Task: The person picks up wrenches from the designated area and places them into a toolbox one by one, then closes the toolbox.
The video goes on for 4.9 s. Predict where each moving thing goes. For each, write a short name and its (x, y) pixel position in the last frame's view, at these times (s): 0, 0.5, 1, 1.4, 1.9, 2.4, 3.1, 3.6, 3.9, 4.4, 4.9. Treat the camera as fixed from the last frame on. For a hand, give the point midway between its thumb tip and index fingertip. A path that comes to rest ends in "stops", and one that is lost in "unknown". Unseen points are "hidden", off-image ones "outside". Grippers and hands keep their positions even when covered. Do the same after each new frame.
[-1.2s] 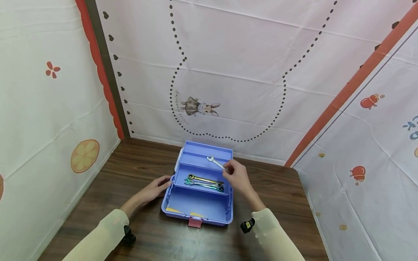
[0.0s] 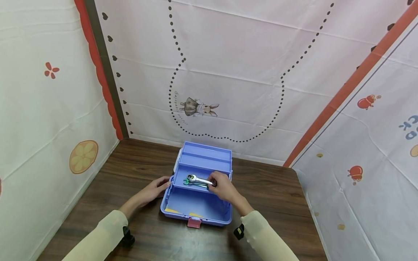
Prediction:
blue toolbox with white lid and pink handle: (199, 192) (199, 192) (199, 192) (199, 192) (199, 192) (199, 192) (201, 183) (202, 178) stops
left hand: (169, 181) (169, 181) (169, 181) (166, 172) (171, 165) (172, 167) (174, 159) (172, 149) (172, 147) (175, 165) (175, 174)
right hand: (206, 185) (207, 184) (225, 177) (236, 171) (230, 175) (227, 176) (232, 167) (234, 161) (236, 163) (231, 175) (227, 185)

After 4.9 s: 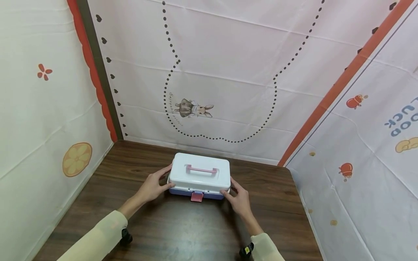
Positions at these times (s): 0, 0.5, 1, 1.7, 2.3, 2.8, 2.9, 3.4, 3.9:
left hand: (170, 175) (169, 169) (171, 162) stops
right hand: (223, 184) (224, 187) (217, 200) (199, 202) (197, 200) (199, 195) (198, 196) (197, 196) (195, 195)

